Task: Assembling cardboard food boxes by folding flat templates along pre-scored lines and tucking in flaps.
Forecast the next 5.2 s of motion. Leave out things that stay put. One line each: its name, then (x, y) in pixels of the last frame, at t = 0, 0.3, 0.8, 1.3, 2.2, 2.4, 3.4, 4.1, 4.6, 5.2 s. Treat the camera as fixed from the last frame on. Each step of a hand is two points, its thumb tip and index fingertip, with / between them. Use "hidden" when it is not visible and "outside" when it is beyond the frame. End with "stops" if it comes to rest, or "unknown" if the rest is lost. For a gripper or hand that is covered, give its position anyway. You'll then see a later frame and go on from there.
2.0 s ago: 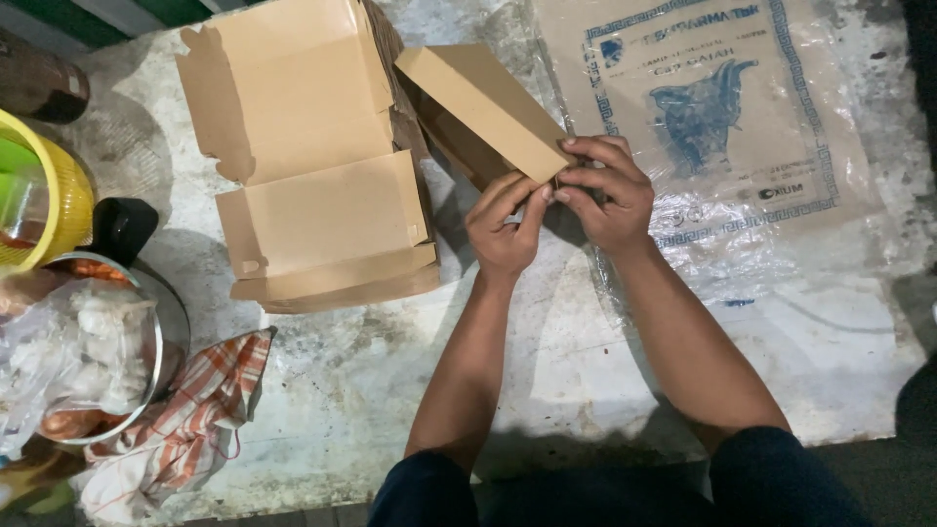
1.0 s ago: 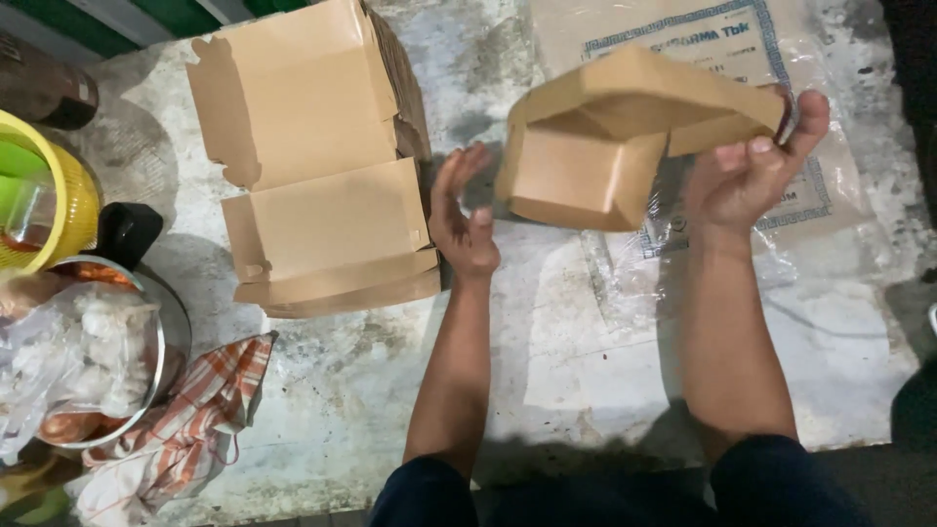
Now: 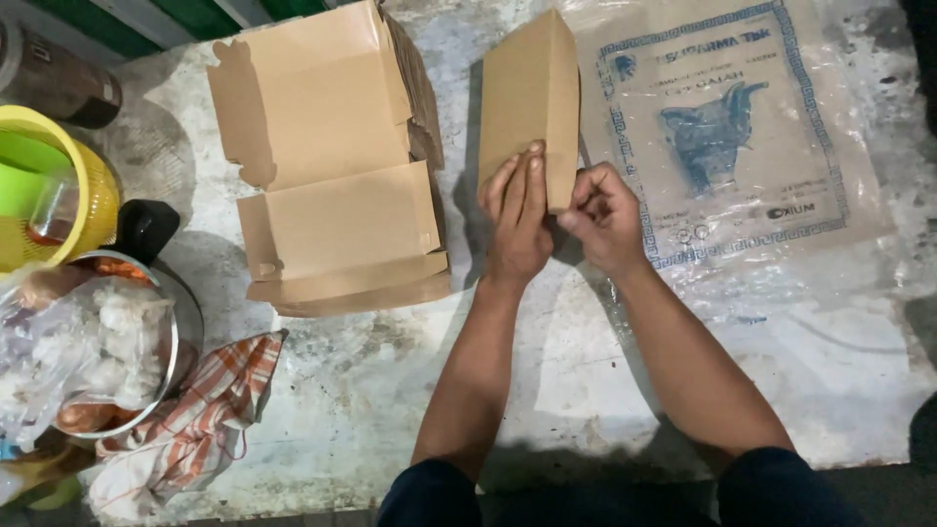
brown cardboard food box: (530, 111) (550, 101) (578, 94) (584, 101) (582, 95) (582, 97) (588, 97) stops
left hand: (535, 194)/(526, 158) (553, 193)/(560, 174) (551, 196)/(547, 192) (545, 193)/(545, 187) (563, 198)/(565, 185) (559, 198)/(563, 184) (567, 202)/(567, 189) (559, 202)/(563, 188) (566, 201)/(568, 192) (568, 203)/(568, 198)
right hand: (558, 225)/(576, 203) (584, 183)/(606, 160) (567, 191)/(581, 181) (559, 195)/(567, 191) (576, 184)/(584, 184) (575, 186)/(583, 185) (571, 190)/(579, 186) (562, 196)/(578, 188) (568, 192)/(581, 190) (572, 200)/(570, 197)

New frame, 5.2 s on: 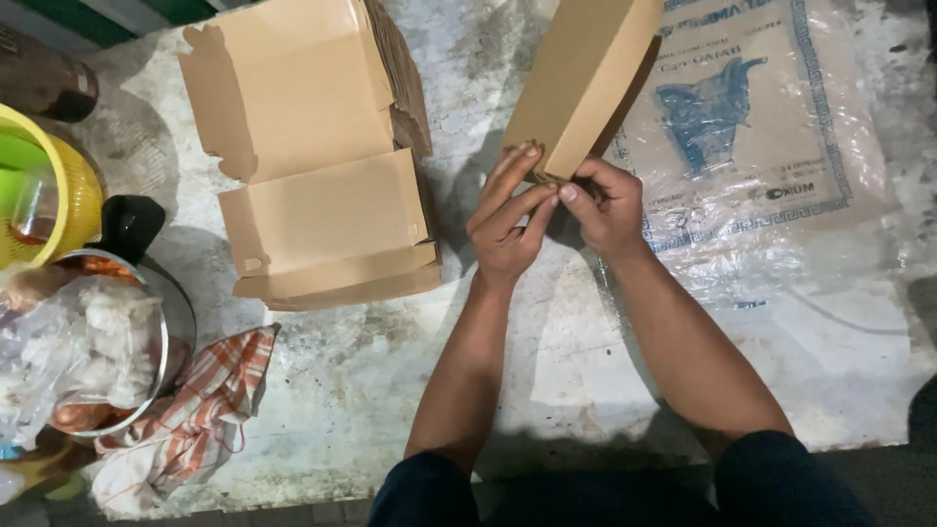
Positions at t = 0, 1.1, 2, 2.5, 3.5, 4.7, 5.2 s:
brown cardboard food box: (586, 81) (524, 92) (565, 94) (563, 88) (672, 54) (703, 51) (703, 51)
left hand: (559, 191)/(559, 185) (545, 177)/(524, 148) (556, 192)/(516, 141) (567, 191)/(529, 147) (592, 208)/(583, 162) (415, 266)/(411, 246) (401, 270)/(407, 261)
right hand: (565, 186)/(563, 183) (551, 187)/(554, 179) (568, 175)/(574, 145) (583, 175)/(582, 129) (678, 96)/(700, 99) (548, 240)/(563, 246) (545, 238)/(563, 244)

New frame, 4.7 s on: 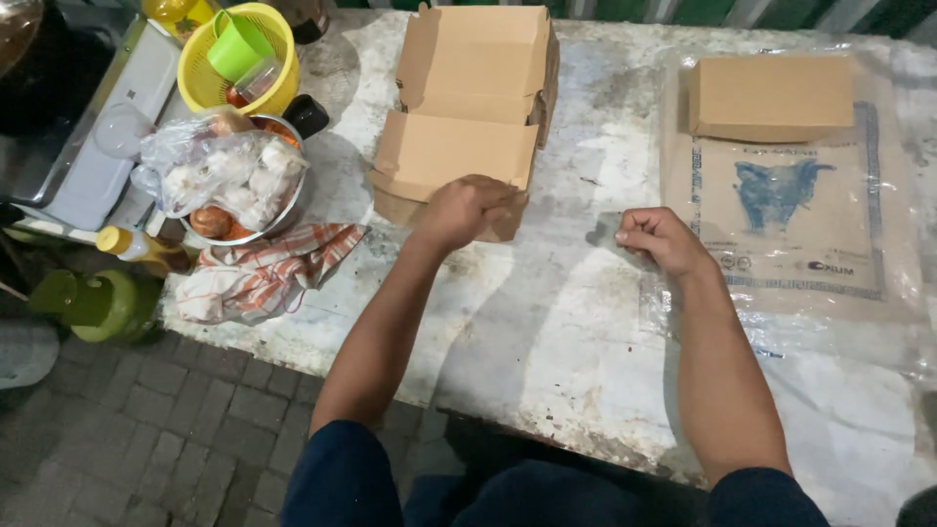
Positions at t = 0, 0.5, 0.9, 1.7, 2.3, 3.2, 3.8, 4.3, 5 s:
brown cardboard box template: (463, 111) (465, 111) (466, 106) (447, 86) (707, 141) (652, 148) (678, 105) (664, 101) (640, 122)
left hand: (508, 209)/(510, 195) (498, 206)/(505, 201) (487, 199)/(490, 198) (423, 142)/(420, 142) (645, 243)/(661, 242) (571, 59)/(612, 38) (658, 249)/(657, 221) (637, 219)/(644, 214) (617, 196)/(620, 181)
right hand: (615, 239)/(625, 249) (612, 236)/(625, 247) (611, 237)/(624, 247) (606, 230)/(618, 243) (739, 180)/(651, 186) (716, 206)/(722, 164) (675, 181)/(714, 168) (679, 185)/(696, 168) (640, 234)/(635, 183)

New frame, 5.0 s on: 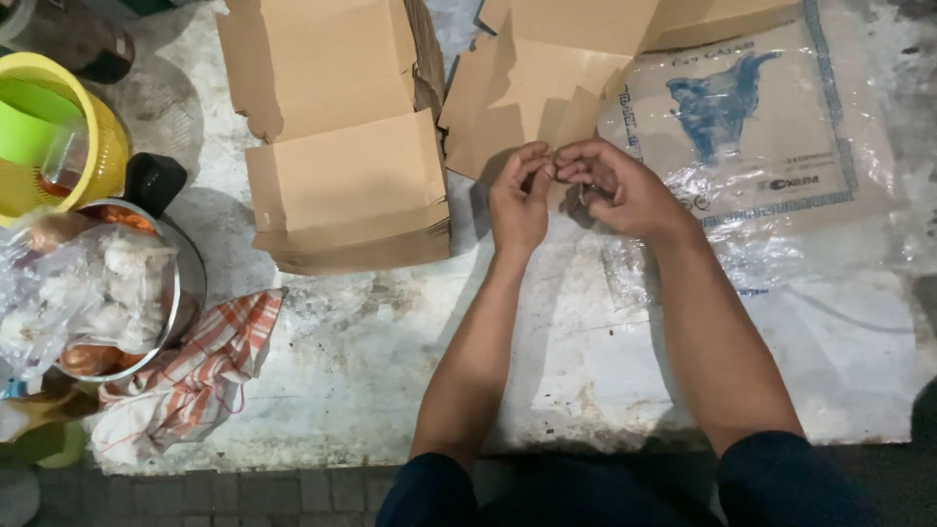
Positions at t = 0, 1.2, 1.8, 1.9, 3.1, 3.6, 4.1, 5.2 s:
brown cardboard box template: (545, 73) (531, 84) (523, 83) (525, 83) (525, 114) (500, 112) (510, 122) (577, 73)
left hand: (546, 168)/(544, 149) (546, 176)/(548, 172) (550, 179)/(552, 177) (550, 179)/(552, 175) (555, 184)/(560, 177) (555, 183)/(557, 196) (578, 193)/(587, 194) (535, 175)/(505, 132)
right hand: (584, 207)/(562, 152) (575, 191)/(591, 189) (564, 177)/(589, 177) (564, 177)/(587, 174) (590, 160)/(579, 160) (597, 188)/(572, 174) (579, 179)/(595, 153) (636, 157)/(643, 153)

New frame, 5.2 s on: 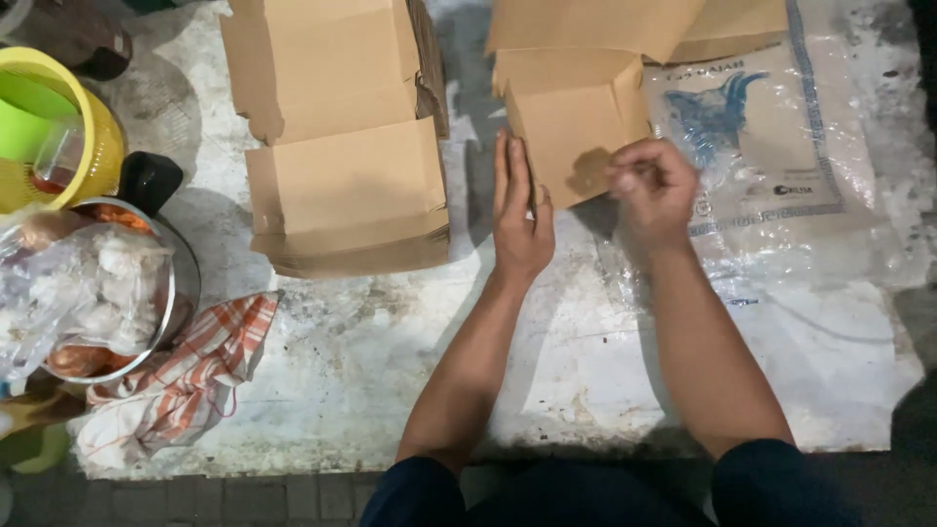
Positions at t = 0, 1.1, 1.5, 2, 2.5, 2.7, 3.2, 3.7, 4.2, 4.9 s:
brown cardboard box template: (578, 85) (634, 137) (632, 134) (617, 120) (596, 104) (590, 103) (590, 101) (582, 110) (571, 101) (564, 113)
left hand: (535, 183)/(508, 141) (555, 193)/(548, 194) (555, 189)/(551, 187) (564, 195)/(561, 183) (553, 189)/(524, 171) (550, 188)/(520, 170) (546, 187)/(516, 178) (540, 190)/(532, 187) (536, 188)/(523, 187) (530, 187)/(526, 193)
right hand: (634, 168)/(641, 164) (579, 184)/(584, 171) (581, 190)/(566, 188) (585, 190)/(583, 182) (587, 189)/(577, 175) (583, 185)/(570, 175) (577, 185)/(569, 173) (576, 191)/(565, 178) (572, 186)/(565, 170) (557, 196)/(547, 178)

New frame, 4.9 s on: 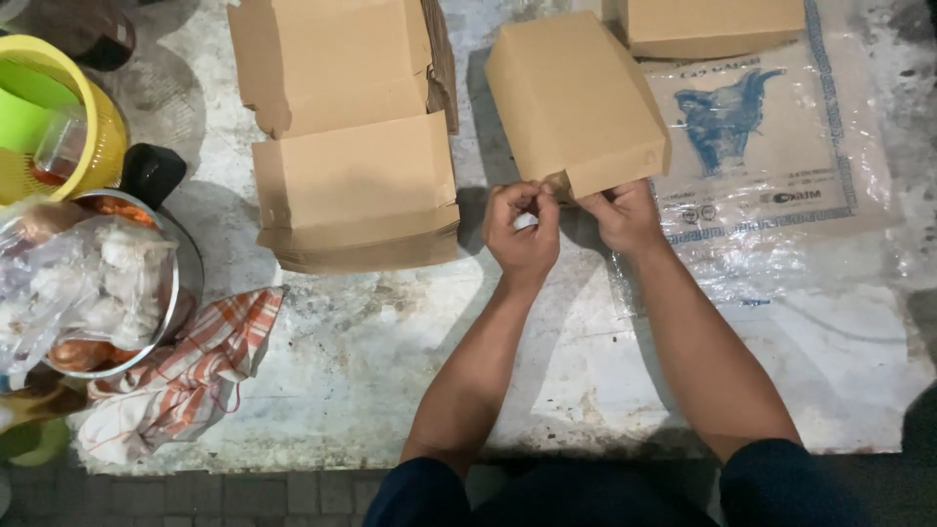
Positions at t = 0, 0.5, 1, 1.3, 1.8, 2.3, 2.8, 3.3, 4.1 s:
brown cardboard box template: (578, 105) (581, 104) (578, 106) (580, 104) (589, 101) (598, 109) (565, 102) (565, 104) (559, 98)
left hand: (541, 180)/(538, 186) (544, 180)/(537, 189) (542, 181)/(531, 191) (544, 180)/(534, 181) (557, 185)/(529, 166) (570, 192)/(561, 152) (587, 193)/(551, 134) (533, 175)/(526, 141) (551, 175)/(527, 151)
right hand: (568, 190)/(558, 172) (575, 192)/(568, 174) (574, 193)/(570, 181) (572, 192)/(568, 178) (578, 183)/(579, 175) (574, 195)/(578, 188) (570, 207)/(580, 199) (633, 172)/(663, 122) (582, 187)/(583, 180)

